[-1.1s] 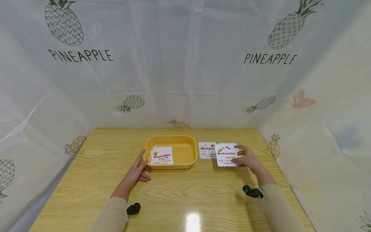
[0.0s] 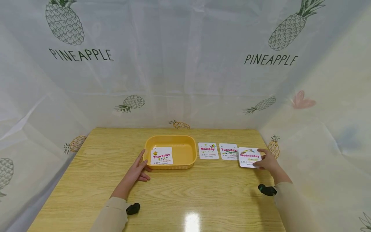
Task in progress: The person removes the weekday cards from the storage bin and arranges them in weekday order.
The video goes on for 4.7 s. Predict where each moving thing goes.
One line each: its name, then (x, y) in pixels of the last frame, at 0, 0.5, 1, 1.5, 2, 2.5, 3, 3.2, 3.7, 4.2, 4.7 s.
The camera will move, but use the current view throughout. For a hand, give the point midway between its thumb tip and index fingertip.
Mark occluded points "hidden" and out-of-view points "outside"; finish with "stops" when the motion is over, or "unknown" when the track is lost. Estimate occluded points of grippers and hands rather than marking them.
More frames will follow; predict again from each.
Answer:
right hand: (260, 160) (261, 161) (259, 160) (256, 157) (256, 157) (256, 156) (256, 156) (256, 157) (257, 157) (249, 149) (224, 148)

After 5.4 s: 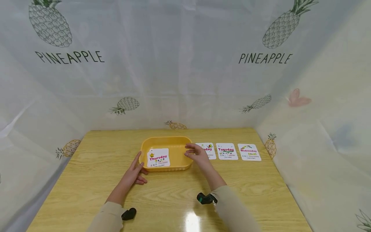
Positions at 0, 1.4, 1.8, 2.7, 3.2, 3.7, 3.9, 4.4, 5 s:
Thursday card: (159, 158) (159, 158) (159, 158) (158, 158) (159, 158) (160, 158) (159, 158) (159, 157) (164, 152)
right hand: (186, 150) (166, 159) (165, 160) (164, 157) (167, 156) (167, 156) (167, 156) (167, 155) (172, 147)

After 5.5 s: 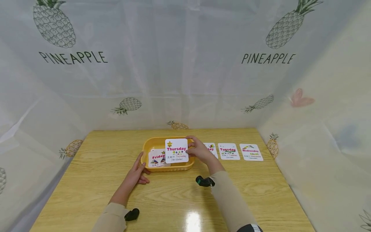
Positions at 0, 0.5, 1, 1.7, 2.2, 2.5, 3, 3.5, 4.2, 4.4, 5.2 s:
Thursday card: (177, 151) (188, 153) (202, 160) (210, 170) stops
right hand: (185, 145) (198, 149) (211, 156) (219, 167) (218, 170) (218, 170) (217, 171) (217, 172) (217, 171) (217, 168) (190, 155)

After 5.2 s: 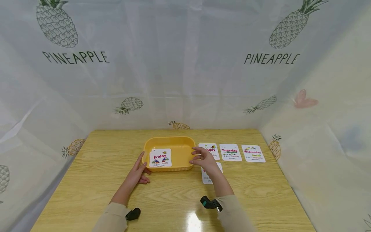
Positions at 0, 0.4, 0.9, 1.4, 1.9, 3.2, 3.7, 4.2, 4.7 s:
right hand: (191, 156) (177, 154) (168, 156) (166, 157) (166, 158) (169, 158) (170, 159) (170, 156) (170, 155)

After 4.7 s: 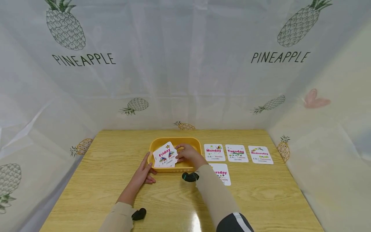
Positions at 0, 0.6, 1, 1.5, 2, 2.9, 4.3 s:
Friday card: (165, 155) (173, 152) (177, 149) (190, 150) (202, 156) (226, 166) (242, 174)
right hand: (175, 155) (182, 153) (188, 150) (202, 151) (213, 160) (238, 171) (255, 180)

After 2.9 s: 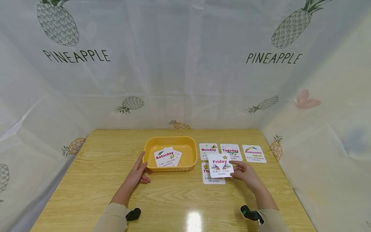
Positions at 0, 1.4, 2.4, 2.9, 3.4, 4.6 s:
Friday card: (221, 165) (237, 172) stops
right hand: (233, 170) (249, 178) (245, 178) (244, 178) (242, 177) (240, 170)

